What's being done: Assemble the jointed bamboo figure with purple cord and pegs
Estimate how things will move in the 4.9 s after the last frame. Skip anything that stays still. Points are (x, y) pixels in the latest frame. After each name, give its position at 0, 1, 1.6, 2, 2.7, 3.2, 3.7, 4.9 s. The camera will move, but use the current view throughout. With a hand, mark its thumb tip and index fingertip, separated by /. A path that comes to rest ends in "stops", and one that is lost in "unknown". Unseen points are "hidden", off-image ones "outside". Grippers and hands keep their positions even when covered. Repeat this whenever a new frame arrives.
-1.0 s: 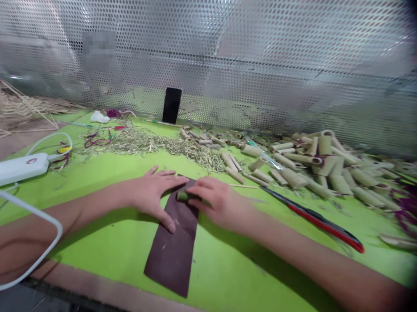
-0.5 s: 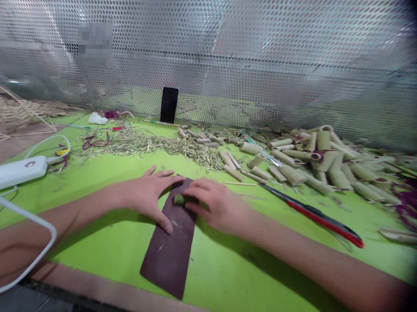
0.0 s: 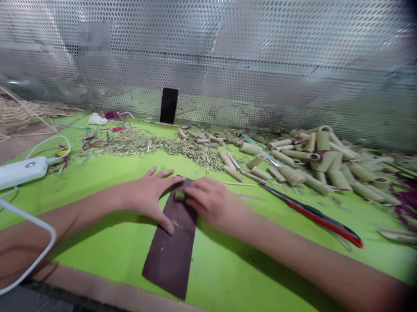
short green bamboo tube: (184, 198) (185, 199) (178, 215) (188, 197) (185, 196) (183, 198) (186, 203) (191, 193)
right hand: (188, 198)/(182, 195) (188, 204)/(182, 199) (185, 209)/(180, 203) (189, 203)/(184, 199) (184, 202)/(179, 196) (183, 201)/(178, 194) (184, 208)/(174, 203) (186, 199)/(183, 199)

